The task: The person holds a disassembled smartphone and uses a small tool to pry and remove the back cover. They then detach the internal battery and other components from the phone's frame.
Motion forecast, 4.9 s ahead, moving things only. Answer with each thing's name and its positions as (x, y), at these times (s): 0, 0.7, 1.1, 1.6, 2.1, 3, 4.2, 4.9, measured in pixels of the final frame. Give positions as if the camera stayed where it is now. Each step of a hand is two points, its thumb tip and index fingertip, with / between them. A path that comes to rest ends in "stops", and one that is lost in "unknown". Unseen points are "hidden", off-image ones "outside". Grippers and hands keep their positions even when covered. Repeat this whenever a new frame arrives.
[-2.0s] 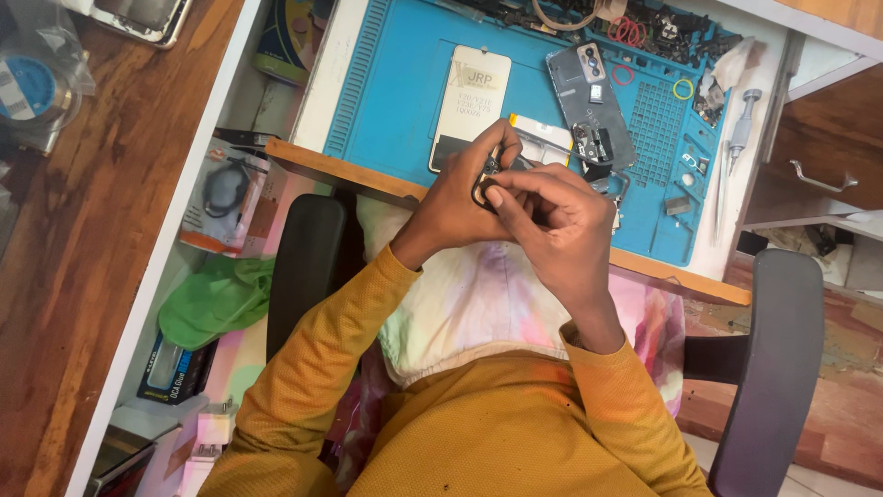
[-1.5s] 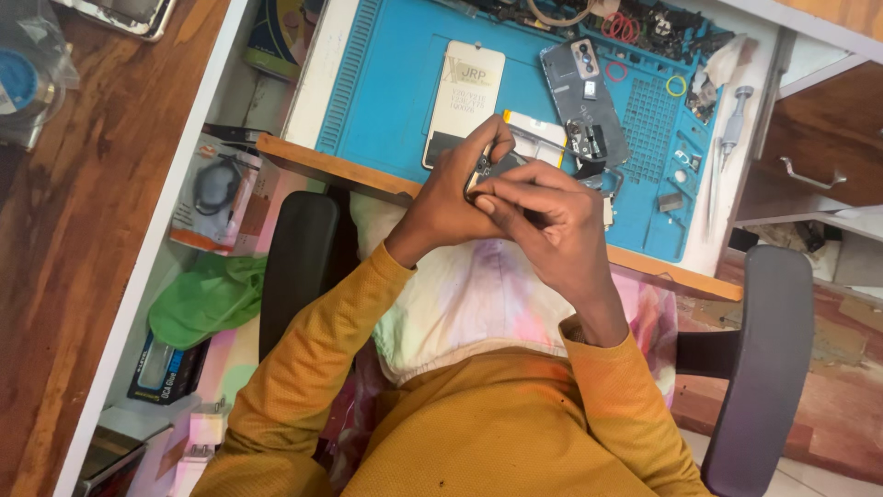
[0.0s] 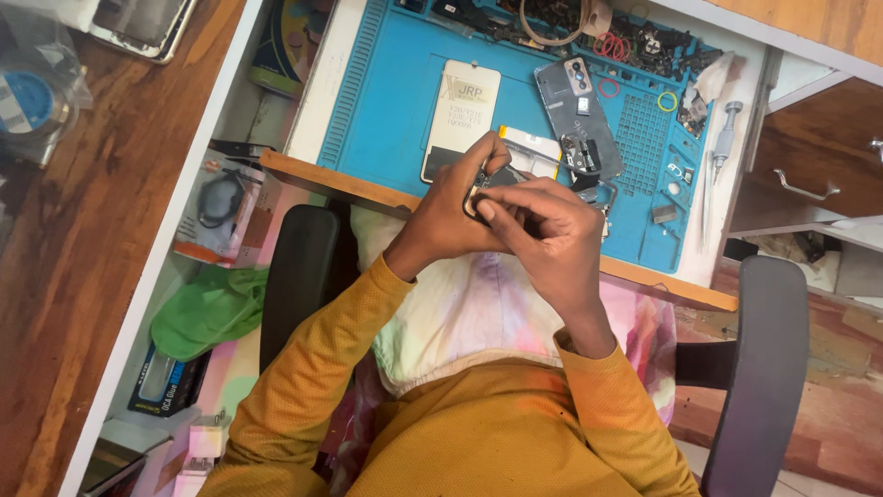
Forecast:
phone chassis with black panel: (497, 188) (488, 193) (490, 199) (496, 204) (501, 206) (497, 205) (493, 194) (498, 191)
small flat pry blade: (477, 199) (480, 191) (485, 178) (493, 172) (504, 169) (502, 169) (476, 197) (472, 213)
left hand: (525, 237)/(495, 168) (523, 234)/(492, 171) (526, 243)/(513, 164) (530, 246)/(526, 154) (537, 251)/(538, 163) (532, 251)/(532, 170) (527, 243)/(519, 172) (527, 241)/(517, 175)
right hand: (486, 208)/(487, 189) (488, 205)/(488, 187) (493, 193)/(492, 174) (500, 184)/(502, 165) (509, 180)/(512, 162) (508, 178)/(513, 165) (486, 205)/(490, 184) (483, 218)/(487, 198)

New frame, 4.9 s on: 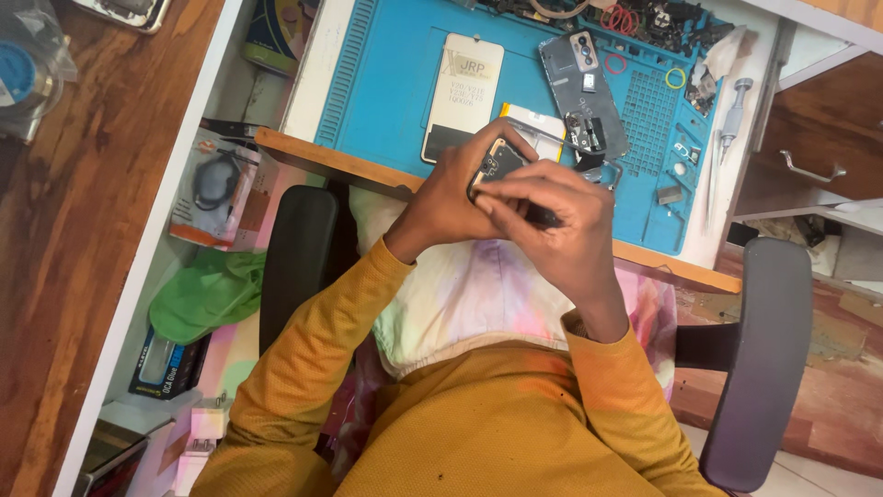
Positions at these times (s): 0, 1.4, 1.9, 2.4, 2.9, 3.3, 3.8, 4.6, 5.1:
phone chassis with black panel: (502, 171) (507, 171) (507, 175) (483, 188) (481, 183) (456, 164) (420, 144) stops
small flat pry blade: (476, 193) (483, 194) (510, 177) (577, 154) (644, 130) (759, 137) hidden hidden hidden
silver shield plate with black flap: hidden hidden hidden (590, 203) (590, 203) (590, 203) (603, 203) (625, 204) (605, 180)
left hand: (532, 223)/(522, 154) (535, 215)/(527, 151) (541, 224)/(533, 147) (462, 111)/(499, 91) (408, 81)/(519, 89) (372, 70)/(484, 56) (332, 78)/(422, 53) (338, 76)/(428, 55) (338, 83)/(425, 62)
right hand: (487, 199)/(491, 177) (490, 202)/(490, 185) (516, 180)/(515, 167) (727, 134)/(702, 142) (641, 153)/(637, 143) (751, 148)/(721, 150) (562, 206)/(631, 187) (639, 179)/(663, 177) (577, 192)/(632, 176)

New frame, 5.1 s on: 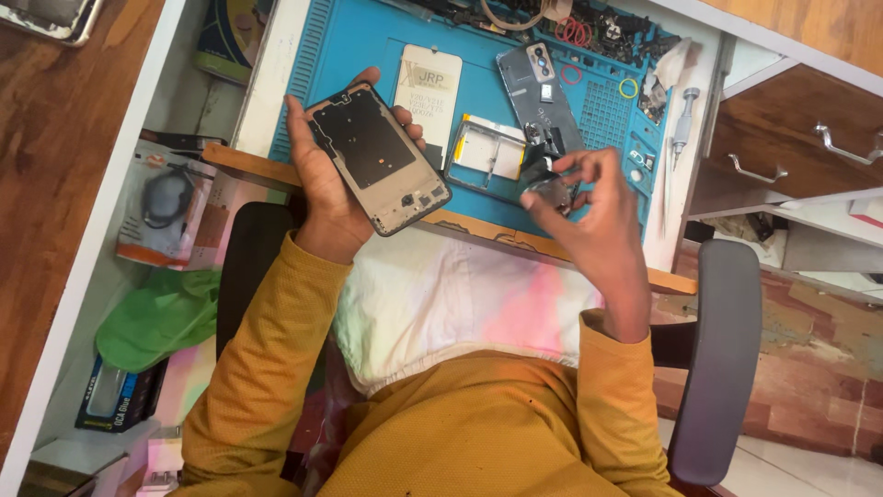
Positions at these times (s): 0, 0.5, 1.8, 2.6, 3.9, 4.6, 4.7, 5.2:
phone chassis with black panel: (377, 157) (384, 158) (386, 157) (390, 158) (395, 158) (397, 158) (397, 158) (435, 182)
black phone motherboard: (545, 142) (545, 142) (569, 131) (549, 155) (570, 143) (554, 116) stops
dark blue phone outer rim: (508, 162) (508, 162) (515, 172) (516, 190) (522, 181) (524, 171) stops
left hand: (284, 93)/(374, 73) (290, 90)/(380, 70) (293, 86)/(383, 67) (298, 87)/(390, 71) (301, 87)/(394, 70) (305, 89)/(396, 73) (304, 87)/(395, 72) (363, 78)/(472, 85)
right hand: (530, 200)/(581, 183) (573, 143)/(604, 144) (581, 136)/(629, 101) (558, 165)/(614, 130) (582, 144)/(638, 99) (558, 109)/(633, 62) (563, 111)/(637, 58) (593, 119)/(580, 110)

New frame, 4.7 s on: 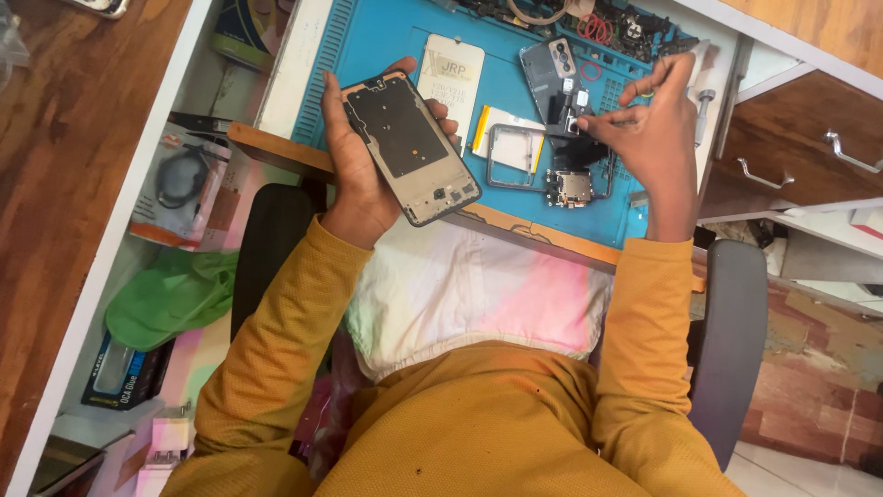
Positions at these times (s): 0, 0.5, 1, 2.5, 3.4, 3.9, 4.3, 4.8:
phone chassis with black panel: (410, 148) (449, 173) (458, 192) (458, 201) (457, 216) (449, 215) (446, 207) (441, 199)
small flat pry blade: hidden (605, 111) (465, 118) (456, 125) (467, 129) (456, 143) (440, 175) (431, 162)
left hand: (322, 73)/(412, 62) (384, 65)/(490, 77) (403, 90)/(504, 106) (411, 101)/(502, 115) (430, 108)/(515, 134) (418, 123)/(498, 139) (447, 93)/(511, 131) (427, 88)/(489, 120)
right hand: (575, 109)/(651, 59) (605, 117)/(593, 107) (464, 137)/(473, 107) (461, 138)/(471, 113) (471, 139)/(479, 118) (464, 154)/(470, 131) (445, 180)/(452, 160) (437, 172)/(444, 150)

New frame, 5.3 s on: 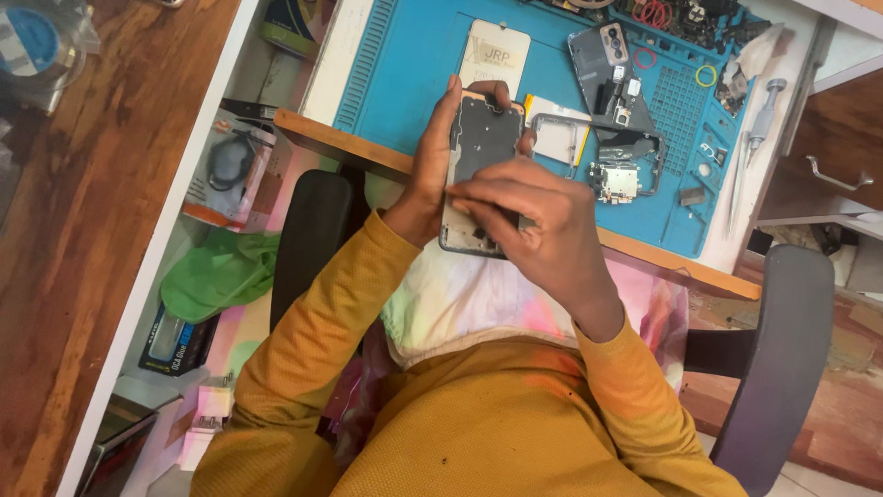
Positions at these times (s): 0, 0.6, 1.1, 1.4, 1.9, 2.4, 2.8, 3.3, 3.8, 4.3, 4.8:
phone chassis with black panel: (483, 168) (481, 167) (481, 166) (483, 168) (491, 175) (484, 169) (481, 151) (495, 170) stops
small flat pry blade: (453, 197) (452, 210) (455, 215) (456, 225) (710, 153) (644, 129) (590, 109) (520, 84) stops
left hand: (453, 73)/(500, 102) (446, 74)/(492, 98) (446, 71)/(494, 98) (447, 72)/(500, 96) (456, 71)/(542, 79) (445, 73)/(528, 65) (435, 64)/(501, 32) (481, 89)/(544, 61) (483, 93)/(543, 73) (489, 99)/(545, 79) (486, 94)/(535, 99)
right hand: (464, 204)/(461, 185) (465, 218)/(462, 196) (469, 222)/(466, 204) (472, 231)/(465, 213) (710, 157)/(698, 151) (681, 162)/(711, 165) (633, 154)/(621, 142) (525, 93)/(525, 81) stops

